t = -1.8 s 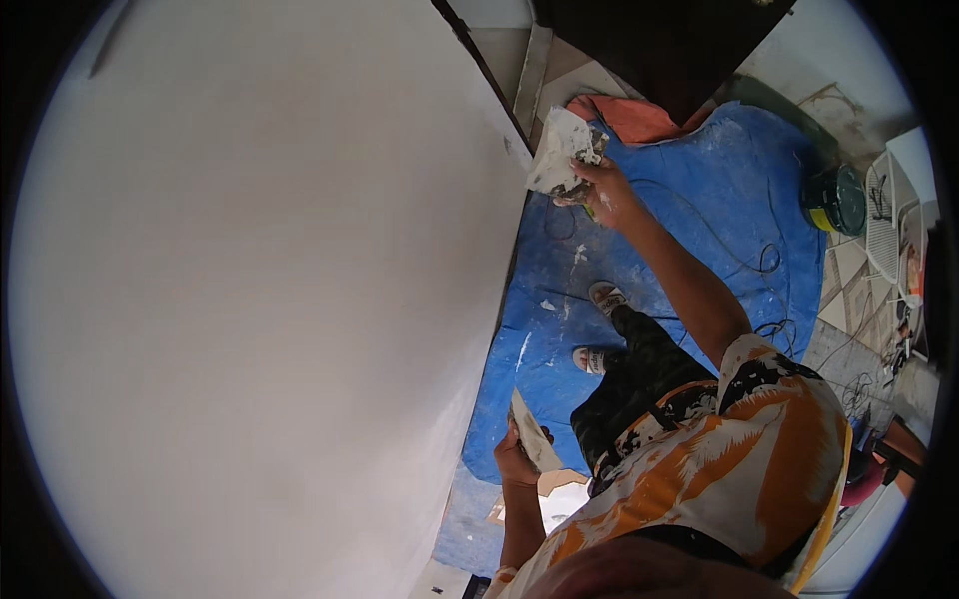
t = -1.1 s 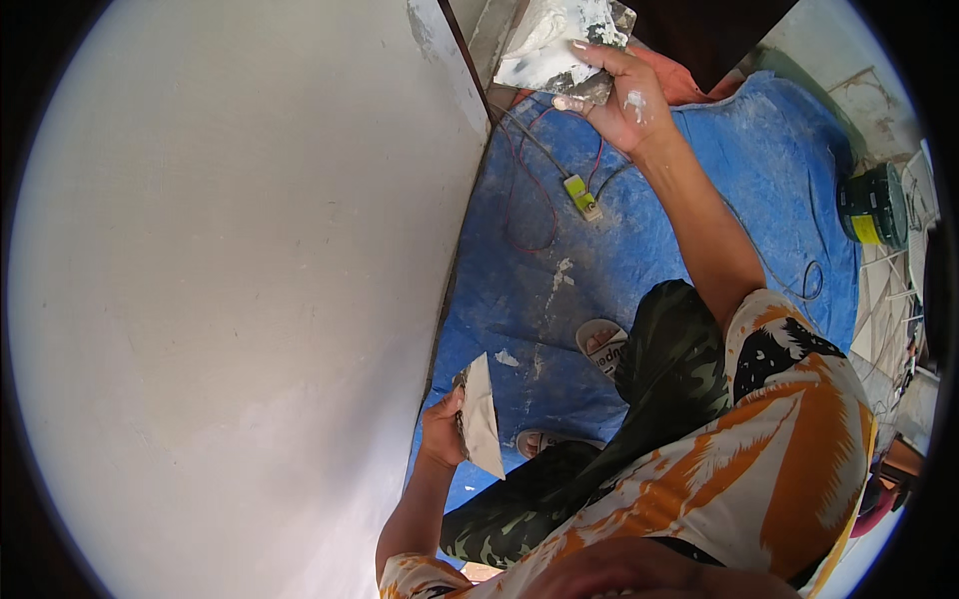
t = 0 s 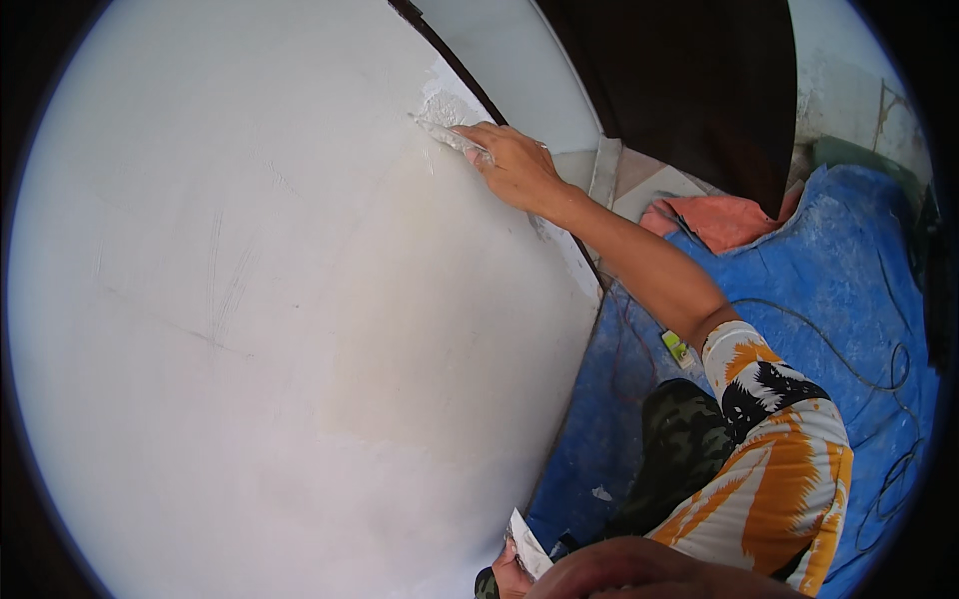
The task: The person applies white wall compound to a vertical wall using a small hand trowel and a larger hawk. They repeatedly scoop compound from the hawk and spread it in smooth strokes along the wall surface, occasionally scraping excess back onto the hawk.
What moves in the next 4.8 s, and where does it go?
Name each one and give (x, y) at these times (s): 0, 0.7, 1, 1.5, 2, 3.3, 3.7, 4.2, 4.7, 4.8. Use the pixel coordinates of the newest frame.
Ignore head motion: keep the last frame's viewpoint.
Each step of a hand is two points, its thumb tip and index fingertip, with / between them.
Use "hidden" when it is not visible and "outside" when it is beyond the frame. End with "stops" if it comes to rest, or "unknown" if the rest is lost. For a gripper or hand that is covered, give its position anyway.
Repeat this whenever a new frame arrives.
compound-smeared metal hand trowel: (454, 138) (462, 67) (450, 52) (367, 95) (462, 59) (455, 51) (448, 104) (480, 102) (472, 109) (467, 107)
wide metal hawk blade with white compound: (527, 547) (511, 521) (520, 531) (519, 509) stops
left hand: (511, 537)/(521, 523) (485, 507)/(500, 496) (492, 516)/(506, 504) (494, 499)/(508, 485) (493, 508)/(504, 495) (490, 507)/(500, 492) stops
right hand: (472, 152)/(461, 132) (474, 81)/(467, 60) (457, 76)/(456, 53) (390, 116)/(387, 83) (468, 88)/(470, 68) (461, 77)/(464, 63) (467, 120)/(465, 97) (489, 130)/(484, 105) stops

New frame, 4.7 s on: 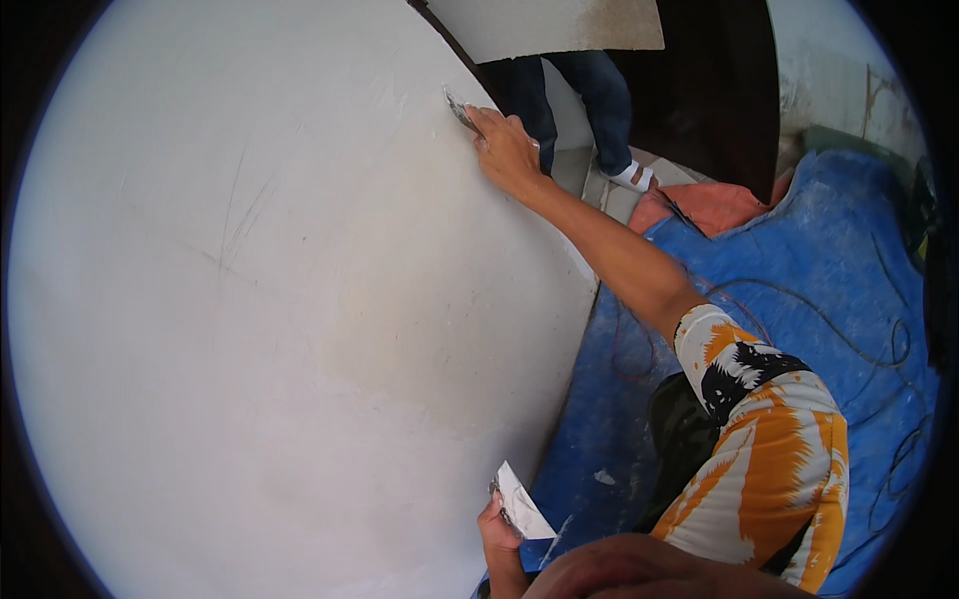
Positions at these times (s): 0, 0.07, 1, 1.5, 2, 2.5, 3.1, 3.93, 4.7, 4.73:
compound-smeared metal hand trowel: (463, 115) (458, 114) (544, 220) (517, 136) (471, 109) (482, 99) (533, 100) (453, 66) (469, 46) (468, 50)
wide metal hawk blade with white compound: (520, 505) (521, 502) (563, 465) (574, 463) (562, 470) (561, 469) (558, 467) (551, 523) (564, 507) (563, 508)
left hand: (494, 494)/(505, 481) (495, 492)/(505, 478) (535, 452)/(552, 443) (548, 446)/(565, 442) (534, 452)/(555, 446) (533, 452)/(555, 446) (528, 450)/(547, 442) (509, 514)/(526, 507) (530, 490)/(546, 481) (530, 490)/(546, 481)
right hand: (480, 132)/(475, 108) (478, 128)/(473, 105) (544, 219)/(541, 217) (512, 146)/(516, 139) (456, 125)/(473, 103) (471, 114)/(480, 93) (534, 107)/(532, 106) (462, 89)/(458, 73) (473, 65)/(471, 55) (471, 63)/(470, 53)

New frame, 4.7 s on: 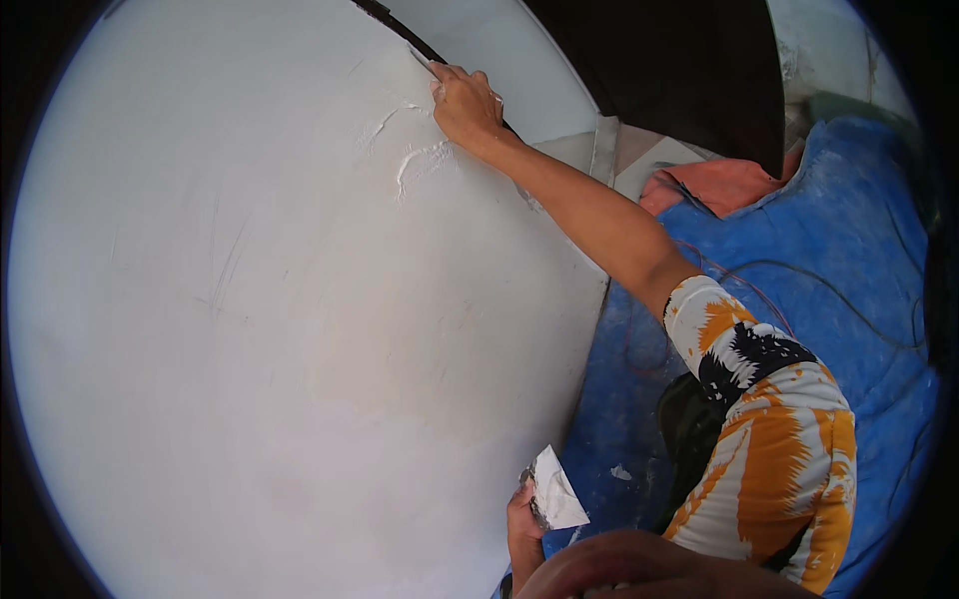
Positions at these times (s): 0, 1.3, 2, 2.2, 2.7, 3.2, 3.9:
compound-smeared metal hand trowel: (426, 64) (464, 110) (419, 156) (423, 209) (462, 196) (525, 200) (526, 171)
wide metal hawk blade with white compound: (554, 491) (542, 505) (544, 508) (541, 504) (538, 512) (543, 501) (545, 503)
left hand: (528, 479)/(541, 468) (517, 495)/(528, 484) (517, 496)/(528, 483) (514, 493)/(526, 481) (511, 501)/(521, 488) (517, 492)/(529, 479) (518, 495)/(530, 481)
right hand: (431, 85)/(429, 66) (476, 143)/(474, 115) (443, 181)/(435, 143) (457, 231)/(441, 194) (484, 218)/(476, 178) (522, 224)/(522, 198) (514, 183)/(520, 175)

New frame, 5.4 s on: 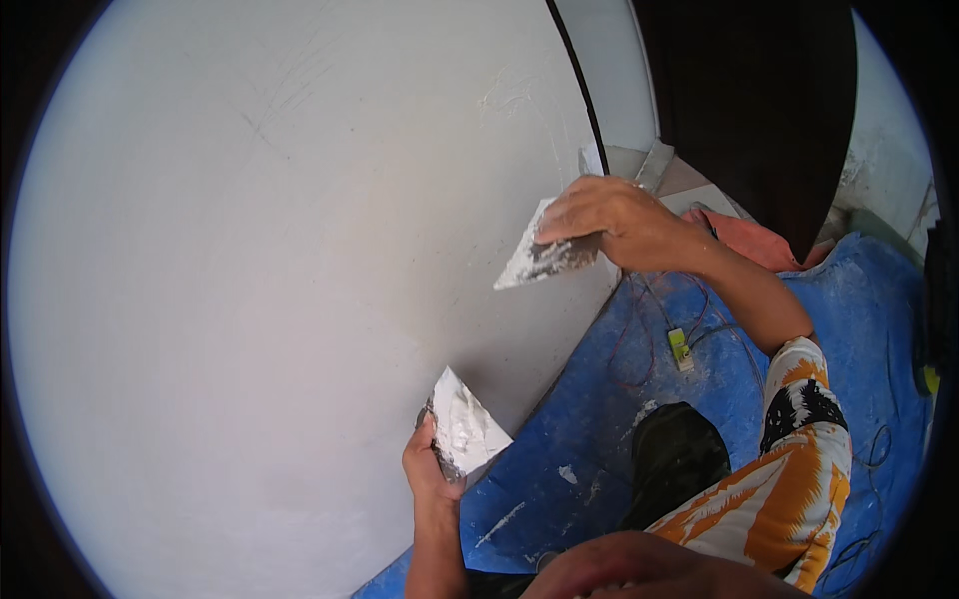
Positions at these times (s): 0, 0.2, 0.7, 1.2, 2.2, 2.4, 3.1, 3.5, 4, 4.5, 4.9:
compound-smeared metal hand trowel: (547, 252) outside outside (551, 83) outside (521, 34) (597, 184) outside (595, 210) outside (501, 511)
wide metal hawk blade with white compound: (463, 427) (509, 463) (513, 463) (514, 468) (513, 464) (516, 472) (509, 462) (511, 458) (514, 463) (516, 461) (488, 456)
left hand: (434, 415)/(451, 396) (477, 450)/(491, 440) (484, 452)/(498, 441) (484, 457)/(499, 448) (484, 456)/(499, 445) (484, 459)/(501, 447) (482, 454)/(493, 443) (485, 450)/(497, 439) (484, 452)/(498, 441) (485, 451)/(500, 439) (469, 465)/(481, 453)
right hand: (591, 233)/(548, 225) (584, 9)/outside (568, 17)/outside (584, 112)/(558, 71) outside outside (595, 153)/(595, 153) outside (592, 177)/(591, 175) outside (537, 487)/(491, 502)

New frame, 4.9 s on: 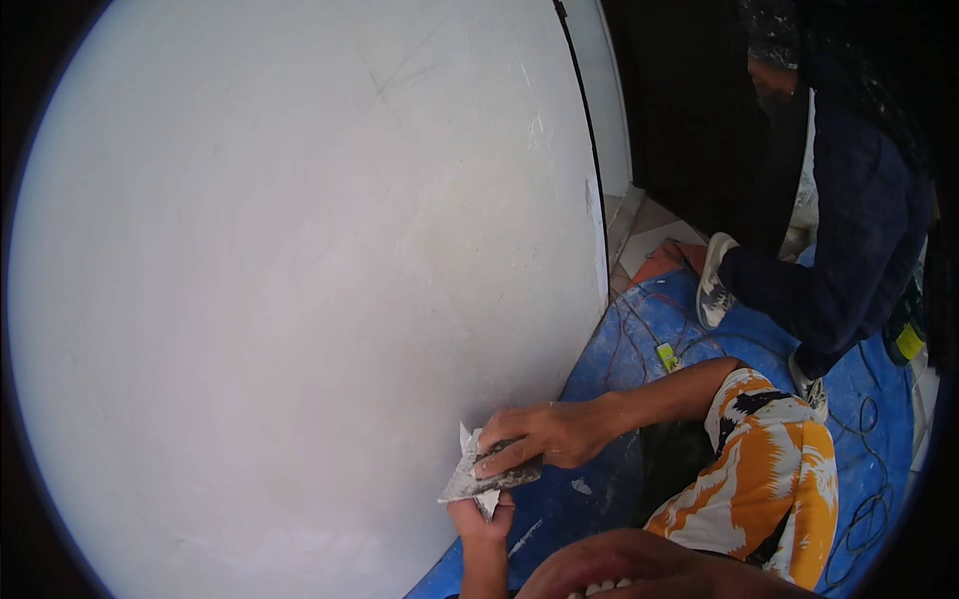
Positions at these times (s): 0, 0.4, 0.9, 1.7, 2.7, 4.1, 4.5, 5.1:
compound-smeared metal hand trowel: (485, 475) (585, 267) (538, 60) (574, 133) (585, 421) (596, 408) (588, 400) (549, 222)
wide metal hawk blade with white compound: (478, 461) (497, 459) (511, 457) (500, 463) (513, 432) (543, 416) (495, 422) (478, 519)
left hand: (459, 471)/(471, 458) (468, 453)/(481, 436) (479, 450)/(496, 436) (473, 457)/(487, 441) (485, 419)/(487, 411) (523, 400)/(530, 398) (477, 412)/(487, 405) (454, 507)/(462, 500)
right hand: (520, 454)/(474, 460) (584, 265)/(579, 264) (525, 38)/(525, 44) (584, 131)/(569, 134) (602, 414)/(584, 426) (621, 394)/(595, 407) (600, 394)/(585, 389) (557, 245)/(555, 220)

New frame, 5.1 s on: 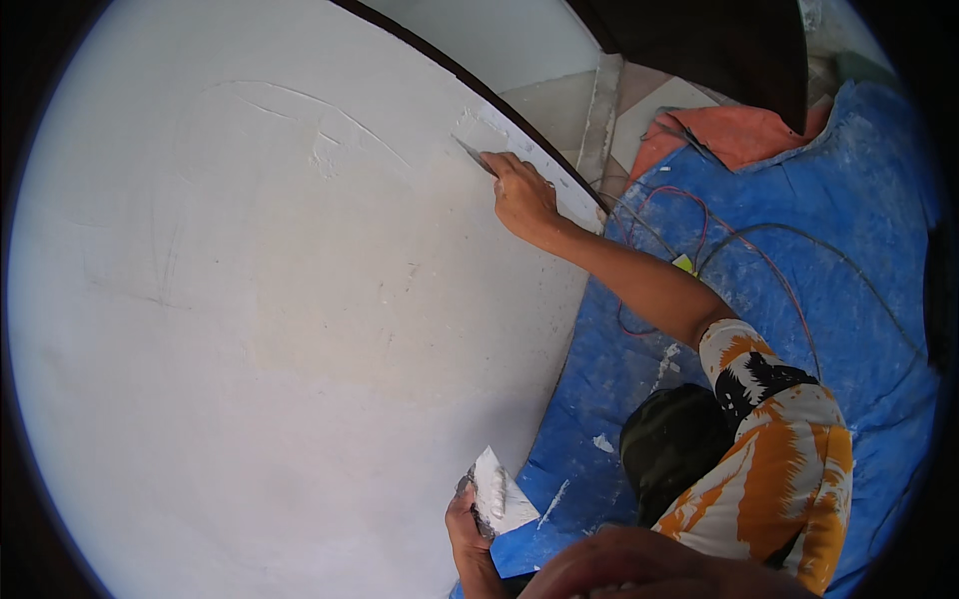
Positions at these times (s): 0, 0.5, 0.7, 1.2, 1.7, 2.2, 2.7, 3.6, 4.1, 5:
compound-smeared metal hand trowel: (479, 157) (476, 153) (493, 125) (491, 117) (487, 147) (491, 121) (485, 188) (549, 192) (421, 66) (491, 81)
wide metal hawk blade with white compound: (498, 493) (496, 490) (499, 486) (501, 490) (507, 481) (506, 485) (510, 479) (504, 484) (521, 477) (529, 474)
left hand: (469, 486)/(481, 474) (468, 483)/(480, 472) (471, 479)/(482, 468) (474, 483)/(485, 472) (479, 473)/(490, 461) (479, 478)/(489, 464) (480, 471)/(492, 458) (476, 477)/(487, 464) (488, 469)/(500, 456) (497, 465)/(507, 451)
right hand: (499, 179)/(486, 151) (503, 170)/(490, 143) (512, 155)/(504, 127) (508, 151)/(501, 121) (508, 177)/(494, 146) (510, 153)/(502, 119) (510, 218)/(498, 187) (542, 191)/(544, 185) (443, 96)/(435, 78) (510, 100)/(500, 79)

